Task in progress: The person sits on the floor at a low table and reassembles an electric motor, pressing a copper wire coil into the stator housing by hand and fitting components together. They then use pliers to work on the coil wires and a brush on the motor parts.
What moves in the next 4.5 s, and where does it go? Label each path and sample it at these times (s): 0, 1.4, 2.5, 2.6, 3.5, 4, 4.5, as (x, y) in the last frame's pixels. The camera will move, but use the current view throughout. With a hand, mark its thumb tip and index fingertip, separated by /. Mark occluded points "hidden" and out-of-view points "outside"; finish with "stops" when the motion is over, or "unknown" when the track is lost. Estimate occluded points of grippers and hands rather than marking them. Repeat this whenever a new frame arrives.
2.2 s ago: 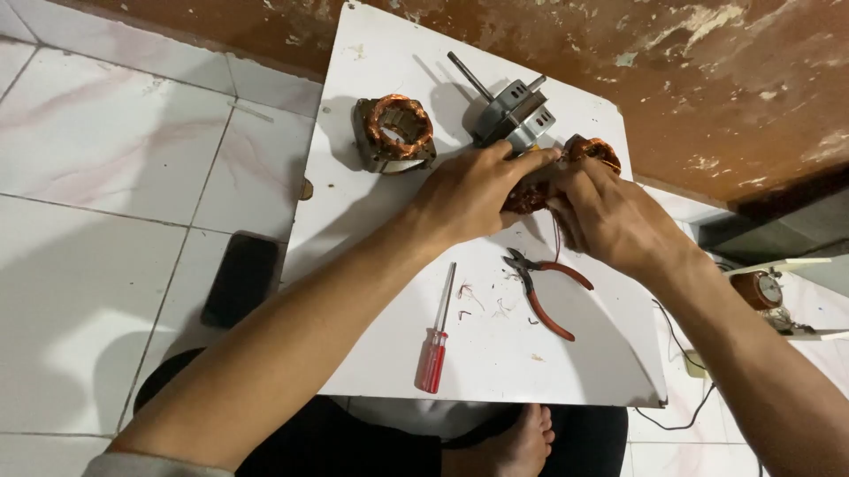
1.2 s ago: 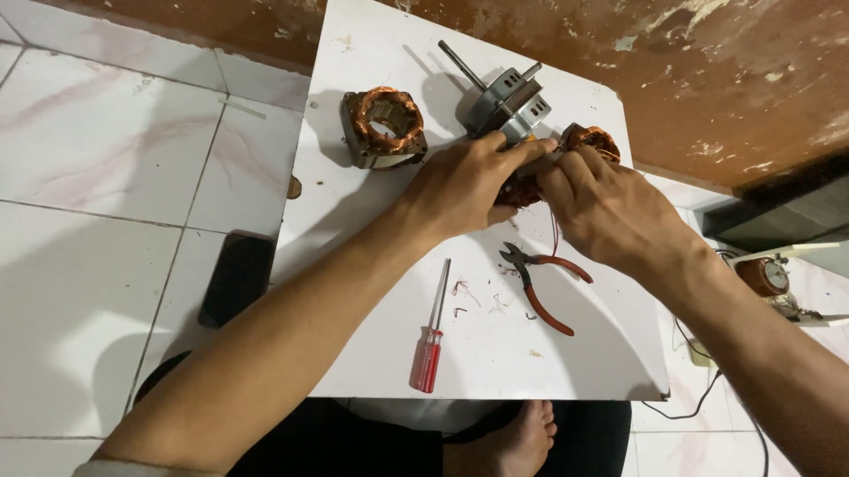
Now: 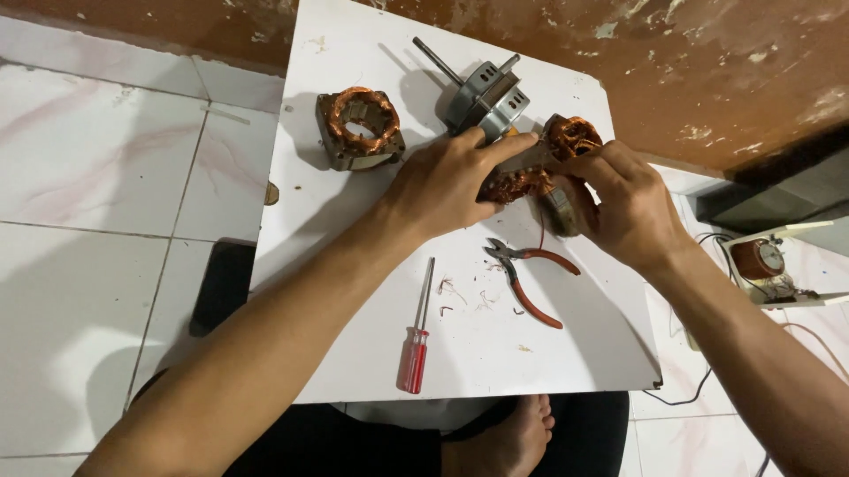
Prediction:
left hand: (493, 202)/(530, 135) (496, 203)/(534, 139) (540, 179)/(529, 142) (541, 193)/(534, 140) (511, 185)/(535, 132) (507, 185)/(533, 130) (511, 183)/(548, 132)
right hand: (559, 177)/(563, 171) (557, 173)/(568, 171) (562, 177)/(565, 162) (559, 174)/(562, 160) (569, 145)/(563, 164) (560, 171)/(561, 163) (552, 156)/(555, 176)

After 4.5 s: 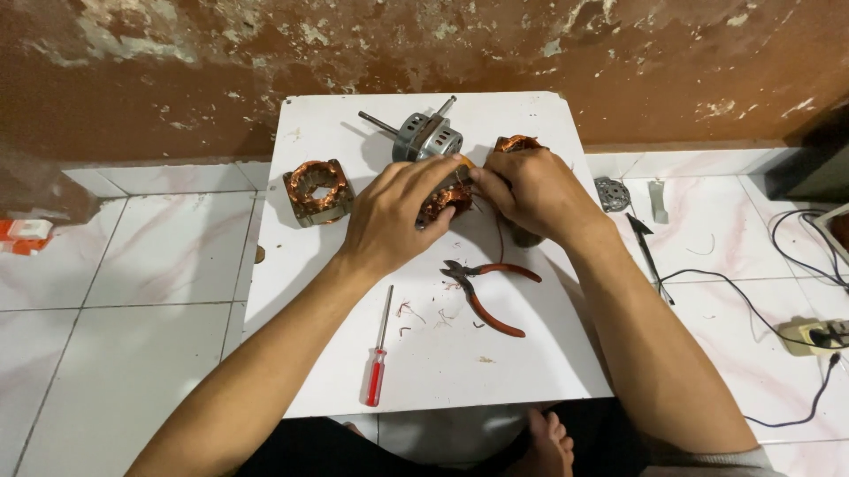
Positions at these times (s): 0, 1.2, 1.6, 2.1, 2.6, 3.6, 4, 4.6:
left hand: (452, 207)/(461, 159) (451, 209)/(467, 175) (451, 209)/(469, 179) (453, 204)/(468, 177) (458, 208)/(469, 178) stops
right hand: (477, 176)/(491, 191) (476, 194)/(479, 182) (481, 177)/(493, 193) (491, 205)/(497, 196) (486, 177)/(483, 173) (494, 212)/(491, 200) (492, 197)/(493, 187) (493, 199)/(492, 191)

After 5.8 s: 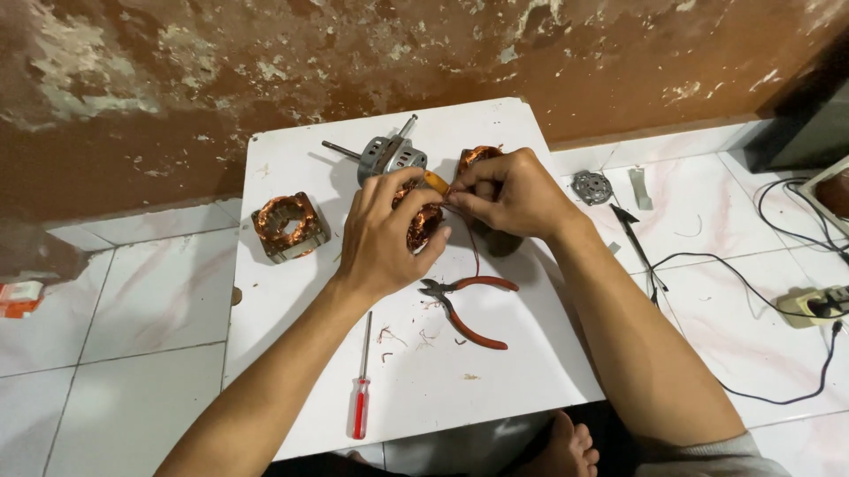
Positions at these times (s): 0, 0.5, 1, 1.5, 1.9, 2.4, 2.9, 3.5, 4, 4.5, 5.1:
left hand: (445, 229)/(438, 204) (438, 215)/(437, 203) (435, 214)/(436, 202) (433, 214)/(434, 204) (435, 217)/(436, 205) (442, 215)/(442, 208) (439, 206)/(437, 205) (438, 204)/(436, 203) (440, 218)/(437, 211) stops
right hand: (459, 205)/(459, 196) (452, 212)/(460, 209) (461, 215)/(468, 207) (468, 201)/(465, 195) (467, 207)/(462, 202) (456, 195)/(456, 197) (467, 206)/(469, 208) (456, 215)/(460, 215) (457, 213)/(455, 208) (451, 213)/(449, 213) (457, 217)/(456, 212)

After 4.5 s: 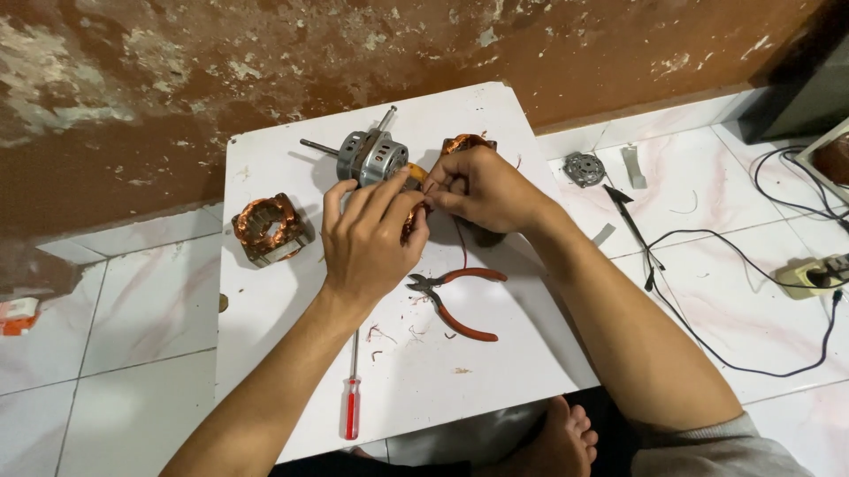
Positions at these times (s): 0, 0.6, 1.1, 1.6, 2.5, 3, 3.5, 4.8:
left hand: (417, 205)/(417, 199) (415, 206)/(420, 190) (426, 205)/(430, 186) (430, 196)/(430, 194) stops
right hand: (433, 203)/(431, 203) (439, 206)/(438, 201) (445, 207)/(444, 200) (444, 194)/(436, 181) (454, 212)/(452, 205) (450, 200)/(451, 192) (433, 193)/(437, 189) (431, 184)/(433, 185)

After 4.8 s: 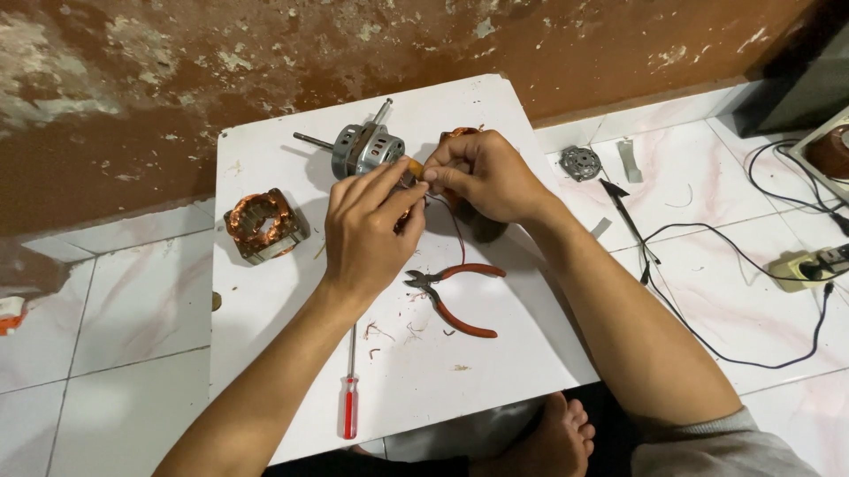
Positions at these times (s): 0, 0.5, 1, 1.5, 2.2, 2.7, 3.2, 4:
left hand: (419, 198)/(424, 191) (419, 195)/(425, 192) (420, 188)/(421, 179) (423, 186)/(423, 185) (425, 190)/(422, 183) (420, 186)/(420, 185) (421, 188)/(422, 186) (417, 180)/(423, 193)
right hand: (427, 178)/(429, 179) (445, 197)/(437, 188) (435, 194)/(433, 196) (435, 192)/(435, 197) (435, 185)/(444, 204) (441, 195)/(445, 200) (436, 188)/(433, 176) (439, 188)/(441, 191)

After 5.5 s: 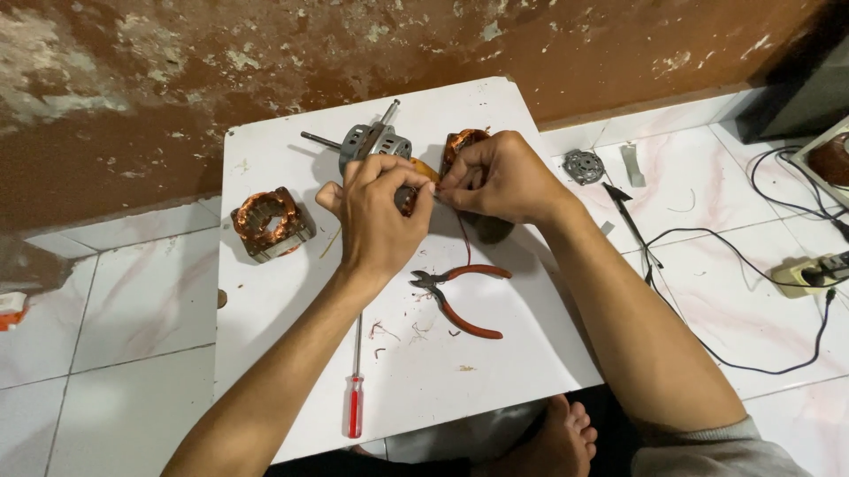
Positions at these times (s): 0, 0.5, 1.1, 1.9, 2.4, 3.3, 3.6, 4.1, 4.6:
right hand: (449, 203)/(448, 193) (442, 190)/(441, 183) (438, 177)/(451, 196) (438, 191)/(439, 186) (436, 185)/(434, 185) (431, 184)/(436, 195) (432, 184)/(434, 191) (434, 193)/(436, 187) (435, 194)/(436, 189)

